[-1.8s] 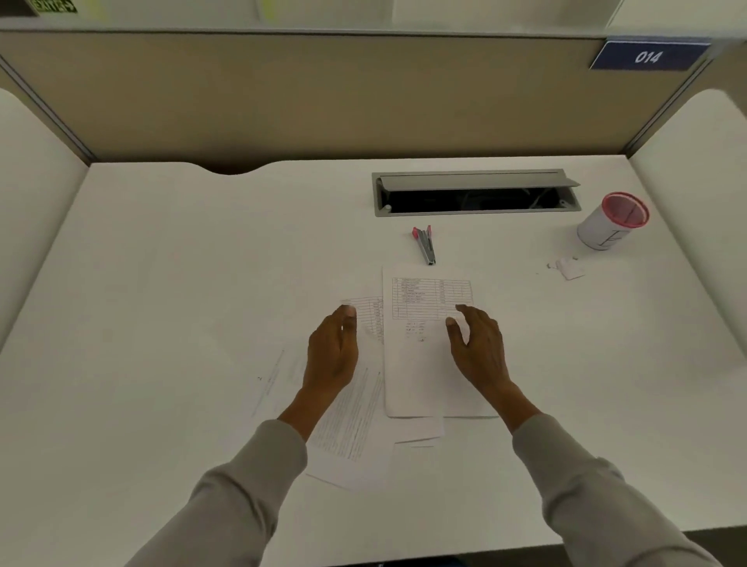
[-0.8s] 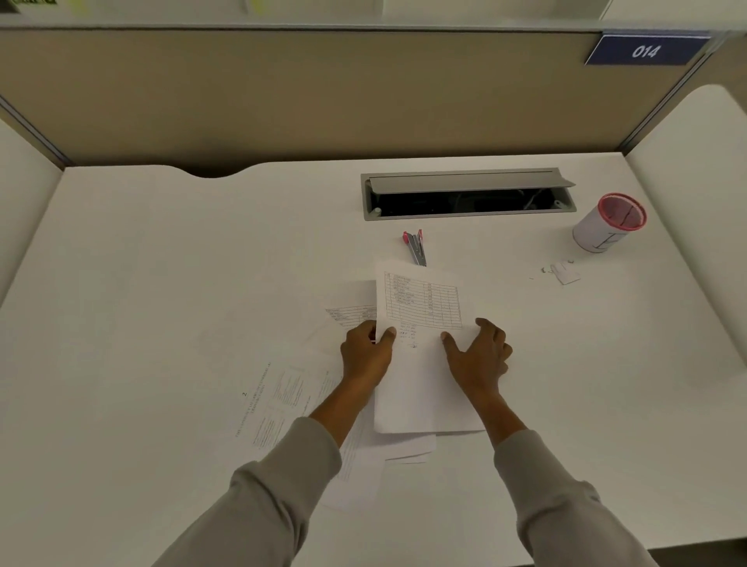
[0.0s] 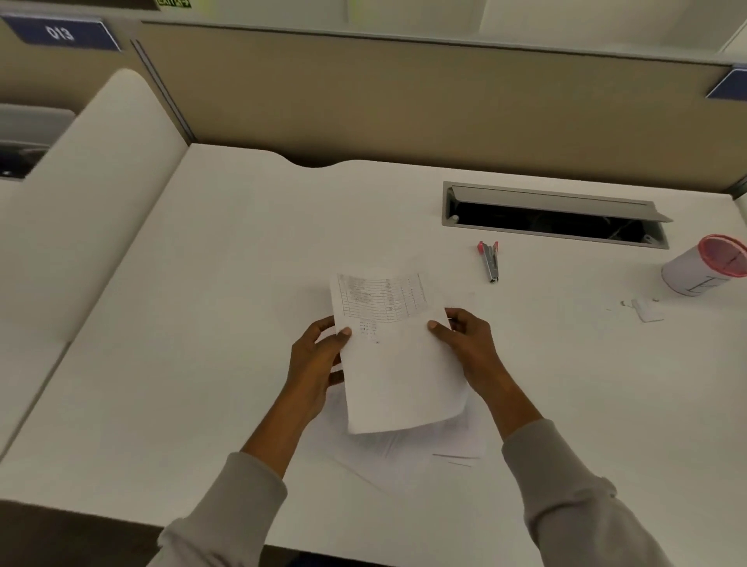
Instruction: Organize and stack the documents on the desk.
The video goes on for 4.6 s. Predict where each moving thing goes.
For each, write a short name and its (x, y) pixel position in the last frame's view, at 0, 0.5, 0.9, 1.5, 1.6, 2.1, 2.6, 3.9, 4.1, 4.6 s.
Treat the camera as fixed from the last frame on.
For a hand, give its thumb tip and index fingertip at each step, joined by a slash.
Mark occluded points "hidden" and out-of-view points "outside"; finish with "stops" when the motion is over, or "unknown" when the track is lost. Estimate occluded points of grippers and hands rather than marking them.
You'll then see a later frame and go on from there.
sheet with small printed table: (397, 351) (371, 373) (354, 374) (300, 379) (302, 375) (327, 359) (302, 398) hidden hidden hidden
printed title page sheet: (383, 454) (383, 454) (383, 454) (378, 424) (378, 418) (409, 306) (344, 330) (347, 337) stops
left hand: (350, 330)/(344, 317) (331, 365)/(321, 354) (313, 357)/(305, 334) (261, 363)/(252, 338) (260, 361)/(252, 334) (288, 355)/(279, 329) (301, 355)/(289, 339) (317, 338)/(305, 330) (322, 340)/(305, 336) (309, 337)/(303, 330)
right hand: (430, 324)/(433, 312) (412, 331)/(407, 339) (423, 355)/(412, 352) (385, 368)/(396, 361) (392, 359)/(398, 361) (480, 271)/(485, 271) (423, 302)/(427, 319) (393, 324)/(405, 313) (389, 329)/(406, 310) (391, 319)/(399, 305)

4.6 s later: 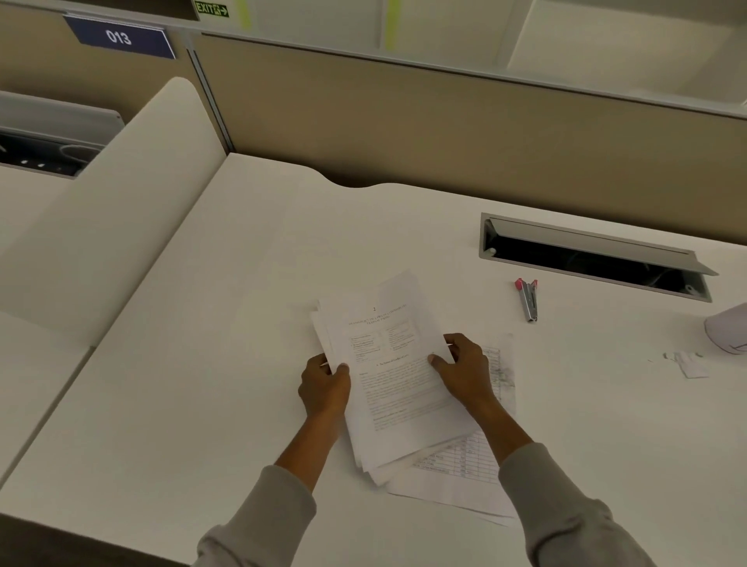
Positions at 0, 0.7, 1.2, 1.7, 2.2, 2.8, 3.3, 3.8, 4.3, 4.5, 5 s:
printed title page sheet: (392, 369) (443, 387) (377, 357) (400, 368) (464, 390) (453, 404) (455, 404) (365, 349) (365, 342) (373, 357) (424, 383)
sheet with large smudged table: (465, 458) (465, 458) (465, 458) (477, 402) hidden hidden hidden hidden hidden hidden hidden
sheet with printed paragraphs: hidden hidden hidden hidden hidden hidden hidden (457, 416) (454, 419) (459, 417) (508, 435)
left hand: (344, 365)/(336, 357) (407, 364)/(400, 339) (339, 339)/(345, 313) (360, 343)/(369, 318) (423, 358)/(421, 329) (412, 356)/(408, 345) (414, 376)/(415, 351) (323, 347)/(322, 310) (327, 347)/(331, 311) (334, 358)/(338, 322) (380, 373)/(382, 337)
right hand: (429, 354)/(437, 340) (508, 358)/(499, 347) (477, 414)/(532, 414) (491, 397)/(495, 392) (505, 392)/(510, 408) (497, 397)/(486, 377) (501, 400)/(525, 357) (500, 416)/(542, 423) (467, 420)/(518, 422) (468, 422)/(519, 421) (500, 392)/(504, 370)

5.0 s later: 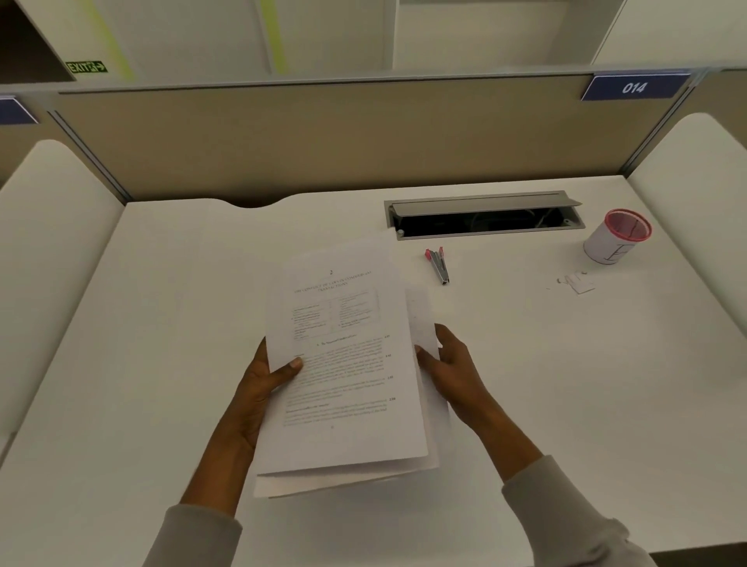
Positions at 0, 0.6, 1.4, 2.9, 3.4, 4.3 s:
printed title page sheet: (341, 357) (385, 368) (381, 337) (387, 304) (397, 291) (378, 329)
left hand: (302, 361)/(299, 330) (337, 346)/(337, 334) (345, 339)/(337, 326) (349, 323)/(352, 314) (341, 335)/(343, 333) (313, 330)/(309, 320)
right hand: (411, 345)/(413, 327) (442, 325)/(418, 335) (422, 345)/(425, 336) (416, 314)/(416, 304) (427, 316)/(431, 302) (446, 324)/(451, 311)

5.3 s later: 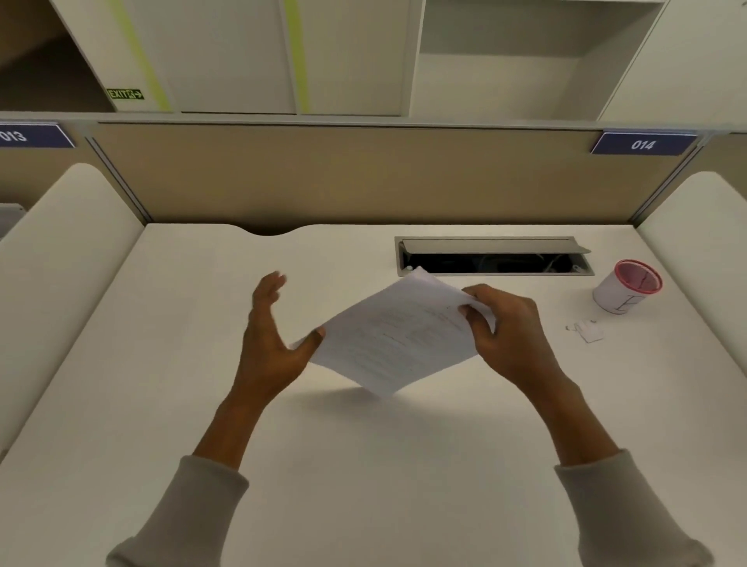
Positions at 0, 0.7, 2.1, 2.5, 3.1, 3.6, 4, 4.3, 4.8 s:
printed title page sheet: (394, 331) (397, 346) (390, 360) (395, 370) (394, 351) (399, 345) (408, 318) (427, 292) (398, 310)
left hand: (324, 331)/(282, 275) (347, 338)/(353, 332) (336, 352)/(337, 338) (323, 368)/(323, 360) (327, 360)/(332, 353) (329, 357)/(334, 349) (326, 320)/(328, 308) (312, 310)/(312, 300) (314, 254)/(309, 232)
right hand: (462, 312)/(457, 301) (444, 345)/(451, 302) (440, 346)/(434, 333) (458, 371)/(464, 340) (452, 362)/(453, 338) (450, 358)/(453, 339) (468, 326)/(473, 309) (486, 329)/(488, 308) (426, 375)/(430, 350)

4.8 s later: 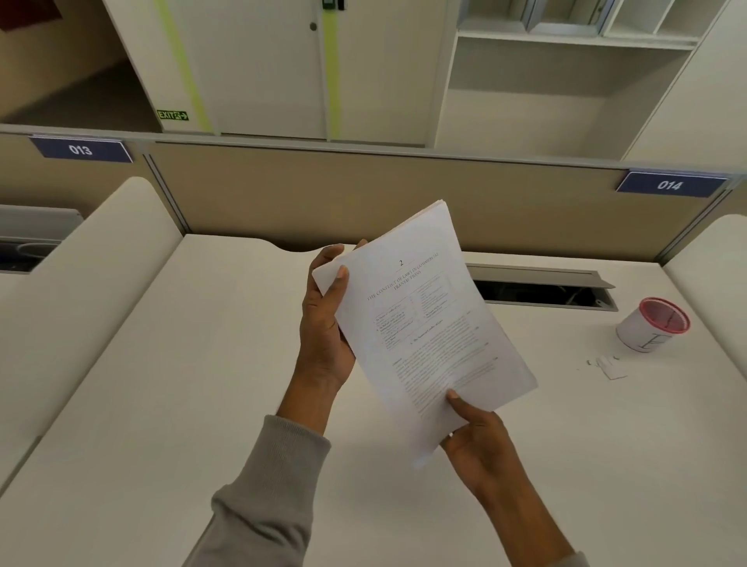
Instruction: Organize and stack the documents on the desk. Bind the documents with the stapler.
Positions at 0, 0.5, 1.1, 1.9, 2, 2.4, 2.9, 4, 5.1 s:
printed title page sheet: (423, 330) (385, 324) (396, 357) (417, 334) (418, 335) (412, 326) (388, 300) (394, 284) (395, 315)
small pink and silver stapler: (464, 325) (464, 325) (464, 325) (464, 325) (464, 325) (464, 325) (464, 325) (476, 327) (517, 246)
left hand: (348, 271)/(346, 250) (356, 277)/(367, 266) (352, 276)/(363, 265) (372, 305)/(369, 292) (375, 303)/(372, 290) (377, 285)/(383, 281) (365, 264)/(371, 258) (370, 241)/(377, 236) (431, 249)/(431, 257)
right hand: (445, 397)/(450, 372) (461, 360)/(499, 340) (453, 318)/(449, 300) (466, 319)/(465, 303) (468, 319)/(466, 303) (471, 310)/(468, 296) (475, 312)/(487, 312) (476, 301)/(481, 299) (496, 252)/(490, 230)

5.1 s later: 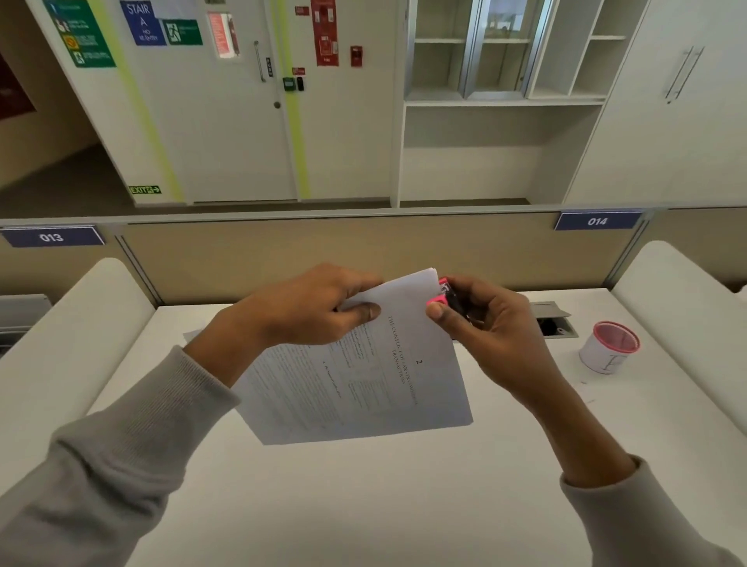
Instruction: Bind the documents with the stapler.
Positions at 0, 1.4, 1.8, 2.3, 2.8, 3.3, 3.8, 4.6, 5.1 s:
printed title page sheet: (356, 372) (354, 388) (362, 374) (377, 360) (368, 342) (350, 343) (365, 361) (376, 360) (379, 383)
small pink and silver stapler: (449, 300) (431, 325) (432, 295) (451, 333) (447, 352) (445, 366) (440, 365) hidden hidden
left hand: (382, 307)/(382, 316) (384, 333)/(387, 339) (381, 319)/(381, 324) (358, 308)/(365, 315) (322, 319)/(332, 312) (314, 330)/(327, 321) (314, 329)/(325, 322) (289, 304)/(304, 300) (282, 318)/(299, 312)
right hand: (435, 306)/(429, 287) (414, 338)/(402, 326) (423, 309)/(410, 296) (440, 316)/(436, 328) (447, 365)/(447, 368) (440, 363)/(448, 371) (436, 315)/(423, 322) (429, 342)/(426, 334) (438, 358)/(434, 347)

